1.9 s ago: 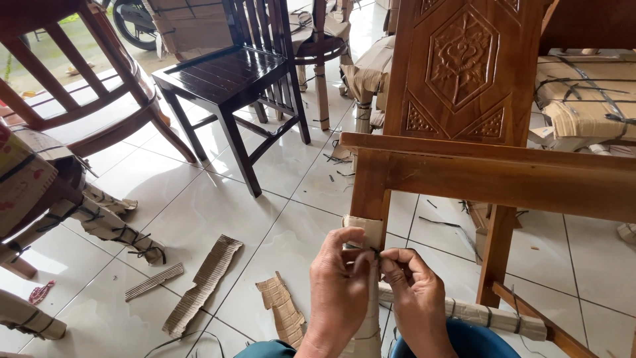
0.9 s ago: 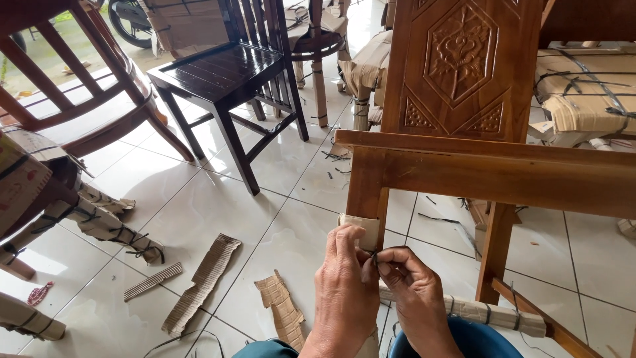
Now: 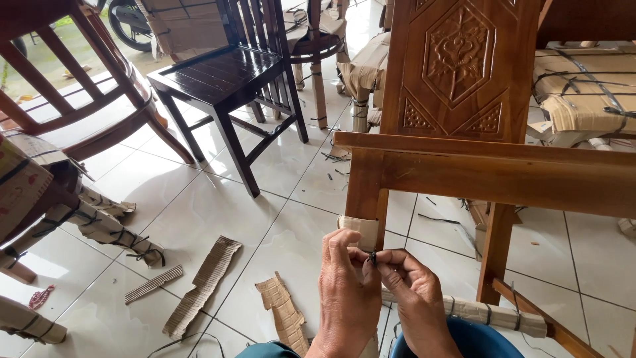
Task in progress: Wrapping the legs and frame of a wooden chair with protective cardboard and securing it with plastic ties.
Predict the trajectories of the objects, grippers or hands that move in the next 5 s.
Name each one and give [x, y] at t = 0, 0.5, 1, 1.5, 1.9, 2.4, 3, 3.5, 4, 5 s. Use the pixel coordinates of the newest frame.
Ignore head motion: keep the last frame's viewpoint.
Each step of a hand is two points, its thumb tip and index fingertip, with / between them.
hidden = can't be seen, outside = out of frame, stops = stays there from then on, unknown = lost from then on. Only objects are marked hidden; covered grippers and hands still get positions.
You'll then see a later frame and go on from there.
black plastic tie: [373, 258] [373, 254] [372, 254] [379, 252] [378, 252] [369, 266] [384, 237] [387, 246] [388, 249] [375, 251]
left hand: [367, 268]/[359, 234] [367, 266]/[365, 244] [364, 282]/[369, 266] [369, 261]/[371, 255] [372, 257]/[370, 257] [374, 288]/[378, 284] [369, 254]/[380, 238] [373, 255]/[382, 248] [383, 257]/[386, 249] [362, 255]/[359, 232]
right hand: [382, 269]/[374, 259] [399, 260]/[377, 256] [384, 239]/[381, 237] [396, 247]/[393, 246] [397, 245]/[390, 246] [382, 262]/[373, 279] [392, 244]/[383, 242] [386, 260]/[388, 254] [391, 258]/[395, 250] [379, 266]/[377, 256]

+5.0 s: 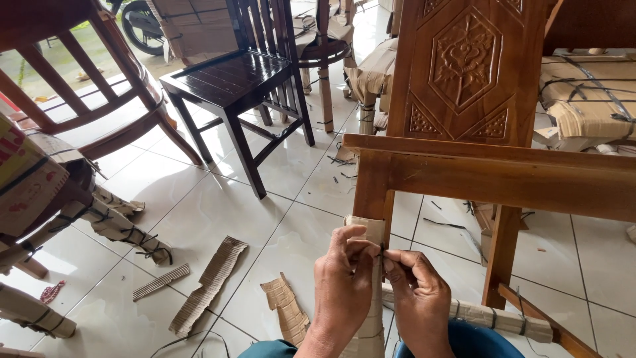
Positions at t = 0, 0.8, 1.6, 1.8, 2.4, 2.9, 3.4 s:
left hand: [369, 256]/[366, 233] [373, 260]/[362, 229] [376, 262]/[364, 249] [375, 261]/[363, 248] [377, 260]/[365, 252] [373, 261]/[364, 254] [370, 260]/[360, 255]
right hand: [386, 267]/[383, 258] [387, 265]/[382, 256] [386, 266]/[379, 258] [388, 268]/[379, 257] [380, 255]/[382, 250] [396, 246]/[388, 249] [399, 245]/[389, 243]

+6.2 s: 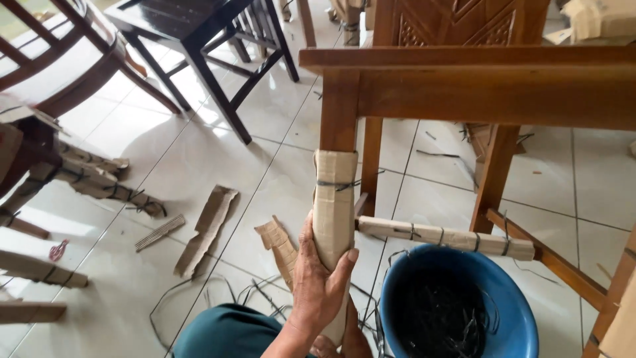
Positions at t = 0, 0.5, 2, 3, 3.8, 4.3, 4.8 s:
black plastic tie: hidden hidden [430, 300] [297, 277] [328, 292] hidden hidden
left hand: [353, 254]/[315, 215] [320, 313]/[306, 294] [361, 301]/[328, 267] [313, 271]/[329, 273] [324, 286]/[322, 294] [353, 296]/[336, 282] [365, 293]/[348, 270]
right hand: [319, 345]/[335, 292] [324, 345]/[331, 310] [447, 307]/[443, 313] [348, 284]/[351, 291] [338, 302]/[344, 305] [398, 294]/[396, 296] [439, 275]/[435, 281]

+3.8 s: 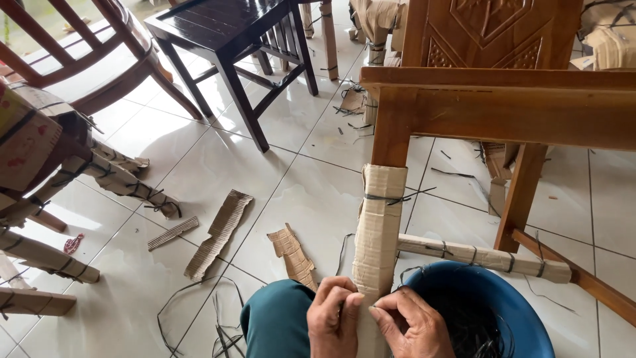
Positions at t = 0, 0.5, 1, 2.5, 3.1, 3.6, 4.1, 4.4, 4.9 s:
black plastic tie: hidden hidden hidden [490, 315] [329, 290] [327, 287] [342, 287] [384, 320] [369, 308]
left hand: [364, 296]/[361, 305] [392, 310]/[378, 293] [400, 309]/[388, 283] [384, 306]/[369, 285] [362, 285]/[373, 287] [360, 280]/[367, 284] [294, 279]/[304, 283] [394, 330]/[389, 318] [363, 311]/[355, 304]
right hand: [374, 315]/[380, 318] [441, 312]/[438, 314] [473, 297]/[468, 304] [550, 288]/[538, 274] [373, 302]/[363, 291] [371, 299]/[367, 293] [414, 294]/[408, 289] [382, 323]/[392, 288] [388, 313]/[374, 322]

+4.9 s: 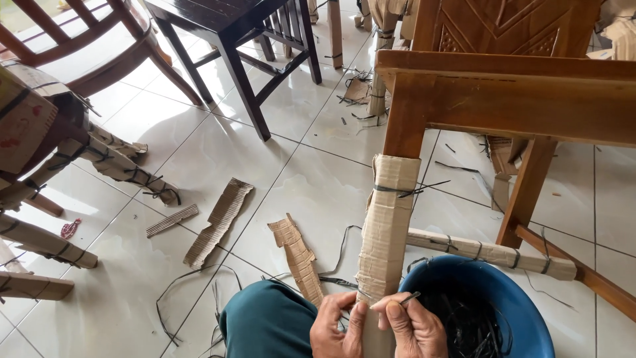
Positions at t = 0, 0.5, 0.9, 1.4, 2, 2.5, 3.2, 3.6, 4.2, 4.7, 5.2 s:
black plastic tie: [371, 301] [364, 291] [366, 313] [370, 310] [374, 308] [366, 320] [408, 307] outside [335, 335] [358, 327] [363, 321]
left hand: [365, 305]/[356, 297] [346, 295]/[346, 301] [373, 315]/[366, 293] [386, 314]/[397, 299] [384, 313]/[394, 305] [371, 318]/[372, 303] [380, 346]/[357, 306] [365, 343]/[353, 299] [316, 334]/[310, 313] [354, 341]/[354, 327] [362, 336]/[362, 323]
right hand: [391, 307]/[376, 315] [404, 303]/[385, 315] [364, 331]/[364, 335] [360, 342]/[357, 335] [400, 323]/[396, 293] [381, 317]/[383, 318] [409, 323]/[406, 338] outside [354, 355]/[354, 350] [357, 349]/[354, 342] [360, 339]/[357, 336]

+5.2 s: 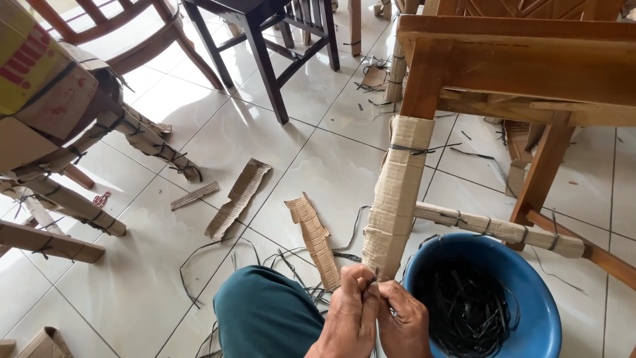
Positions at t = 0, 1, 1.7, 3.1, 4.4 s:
black plastic tie: [374, 279] [384, 275] [383, 283] [379, 286] [386, 290]
left hand: [373, 291]/[373, 278] [381, 282]/[379, 277] [379, 297]/[386, 292] [352, 286]/[356, 289] [356, 290]/[364, 301]
right hand: [370, 297]/[368, 294] [394, 294]/[395, 289] [391, 293]/[397, 284] [431, 305]/[413, 289] [421, 276]/[415, 286]

